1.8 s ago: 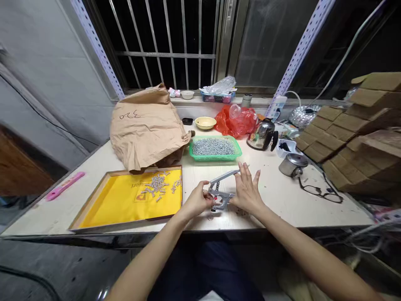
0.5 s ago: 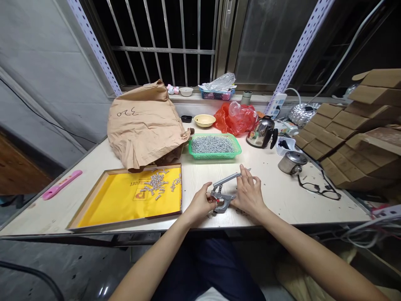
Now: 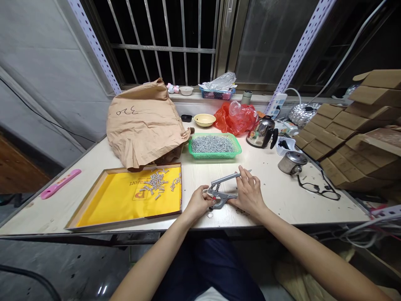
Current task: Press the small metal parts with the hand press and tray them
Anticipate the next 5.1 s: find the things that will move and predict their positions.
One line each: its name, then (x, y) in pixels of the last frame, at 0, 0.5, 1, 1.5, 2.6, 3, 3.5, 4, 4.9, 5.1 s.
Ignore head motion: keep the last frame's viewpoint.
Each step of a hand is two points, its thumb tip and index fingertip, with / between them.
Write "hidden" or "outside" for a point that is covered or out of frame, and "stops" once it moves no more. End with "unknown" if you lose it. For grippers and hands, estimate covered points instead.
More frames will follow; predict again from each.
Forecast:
grey metal hand press: (222, 194) (221, 194) (222, 183) (221, 190) (230, 194) (229, 194) (223, 193) (223, 192) (222, 190) (225, 185)
small silver metal part: hidden hidden hidden hidden hidden (180, 170) (213, 197) (215, 197) (214, 196) (215, 192)
left hand: (217, 203)/(211, 187) (215, 198)/(206, 184) (208, 187)/(207, 188) (218, 197)/(217, 202) (177, 172)/(177, 172) (186, 174)/(184, 176) (217, 197)/(214, 201) (221, 198)/(213, 205) (220, 196)/(215, 201) (218, 191)/(216, 194)
right hand: (226, 195)/(237, 174) (230, 190)/(233, 185) (229, 187)/(233, 184) (226, 189)/(232, 176) (231, 197)/(243, 182) (230, 198)/(242, 181) (225, 193)/(237, 175) (225, 193)/(237, 174) (226, 189)/(234, 179) (227, 188)/(239, 174)

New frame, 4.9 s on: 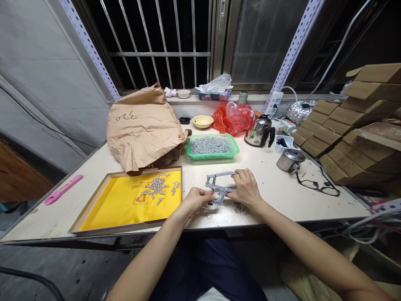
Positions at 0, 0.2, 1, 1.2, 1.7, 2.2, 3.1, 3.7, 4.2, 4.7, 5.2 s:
left hand: (218, 197)/(214, 201) (216, 191)/(214, 194) (177, 178)/(175, 177) (181, 179)/(179, 177) (179, 182)/(178, 180) (183, 179)/(180, 177) (214, 198)/(211, 201) (218, 201)/(212, 204) (210, 188)/(210, 191) (212, 187)/(211, 191) (216, 191)/(215, 194)
right hand: (224, 189)/(232, 179) (226, 188)/(237, 174) (230, 195)/(241, 181) (230, 195)/(239, 180) (226, 195)/(236, 179) (227, 195)/(236, 179) (227, 192)/(235, 175) (225, 194)/(236, 174) (229, 189)/(230, 181) (226, 183)/(232, 179) (227, 186)/(234, 173)

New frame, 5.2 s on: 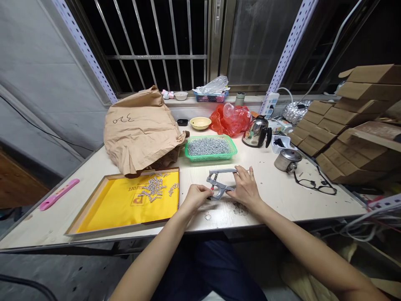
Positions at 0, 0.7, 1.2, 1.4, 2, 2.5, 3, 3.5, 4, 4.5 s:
grey metal hand press: (221, 186) (238, 180) (227, 186) (219, 186) (219, 190) (219, 186) (218, 184) (227, 181) (224, 188) (223, 189)
small silver metal part: hidden hidden hidden (202, 192) (209, 196) (207, 196) (209, 193) (206, 161) hidden hidden
left hand: (214, 193)/(213, 195) (178, 164)/(178, 166) unknown
right hand: (226, 187)/(232, 174) (238, 185)/(241, 171) (227, 187)/(233, 173) (221, 188)/(229, 171) (218, 192)/(228, 171) (222, 187)/(230, 180) (221, 185)/(229, 179) (226, 185)/(237, 173) (228, 191)/(235, 178) (226, 192)/(234, 178)

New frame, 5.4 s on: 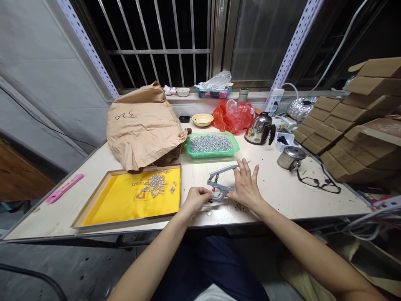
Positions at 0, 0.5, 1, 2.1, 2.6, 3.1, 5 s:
left hand: (215, 195)/(214, 196) (207, 184)/(210, 187) (217, 191)/(214, 194) (180, 181)/(178, 179) (213, 193)/(211, 192) (213, 194)/(211, 192) (188, 154)/(188, 155)
right hand: (221, 189)/(233, 169) (224, 184)/(229, 178) (223, 183)/(232, 171) (225, 187)/(235, 172) (219, 186)/(231, 168) (221, 184)/(233, 167) (231, 188)/(239, 176)

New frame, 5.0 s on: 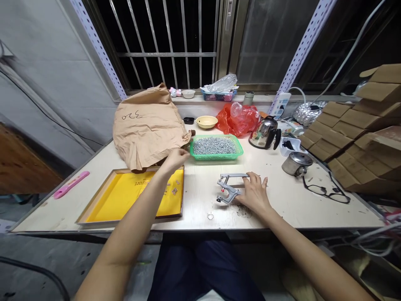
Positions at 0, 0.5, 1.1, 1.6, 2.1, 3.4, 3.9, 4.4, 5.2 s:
grey metal hand press: (231, 190) (226, 193) (221, 192) (222, 191) (220, 191) (226, 190) (224, 193) (224, 193) (220, 192)
small silver metal part: hidden hidden hidden hidden hidden hidden hidden (165, 182) (210, 200)
left hand: (192, 156)/(191, 157) (158, 195)/(162, 195) (211, 198)/(208, 198) (214, 199)/(211, 199) (209, 197)/(211, 197) (198, 146)/(196, 148) (159, 192)/(161, 190) (169, 185)/(166, 187) (213, 201)/(210, 202)
right hand: (233, 192)/(241, 180) (230, 196)/(236, 182) (221, 193)/(232, 173) (222, 193)/(234, 172) (225, 189)/(233, 183) (227, 192)/(238, 180) (224, 197)/(235, 182) (225, 195)/(235, 181) (220, 193)/(231, 175)

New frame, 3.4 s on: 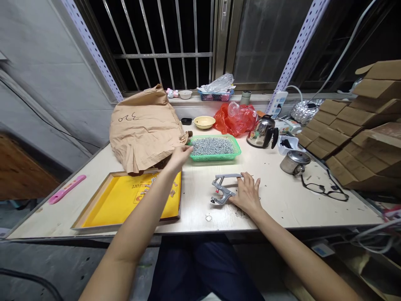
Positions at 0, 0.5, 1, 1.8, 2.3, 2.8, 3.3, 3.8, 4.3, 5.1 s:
grey metal hand press: (225, 191) (223, 193) (223, 193) (218, 193) (217, 192) (215, 190) (224, 183) (221, 186) (221, 189) (220, 190)
small silver metal part: hidden hidden (163, 183) (209, 201) (207, 202) (207, 198) (206, 158) hidden hidden hidden
left hand: (195, 146)/(194, 149) (157, 194)/(158, 192) (167, 187)/(163, 188) (211, 202)/(208, 203) (208, 202)/(208, 201) (210, 195)/(211, 199) (209, 158)/(207, 160) unknown
right hand: (225, 192)/(236, 179) (223, 197)/(234, 182) (223, 196)/(234, 181) (218, 194)/(229, 175) (220, 191)/(229, 182) (222, 190)/(228, 188) (222, 186)/(234, 175) (221, 190)/(232, 177) (221, 191)/(231, 178) (221, 190)/(231, 174)

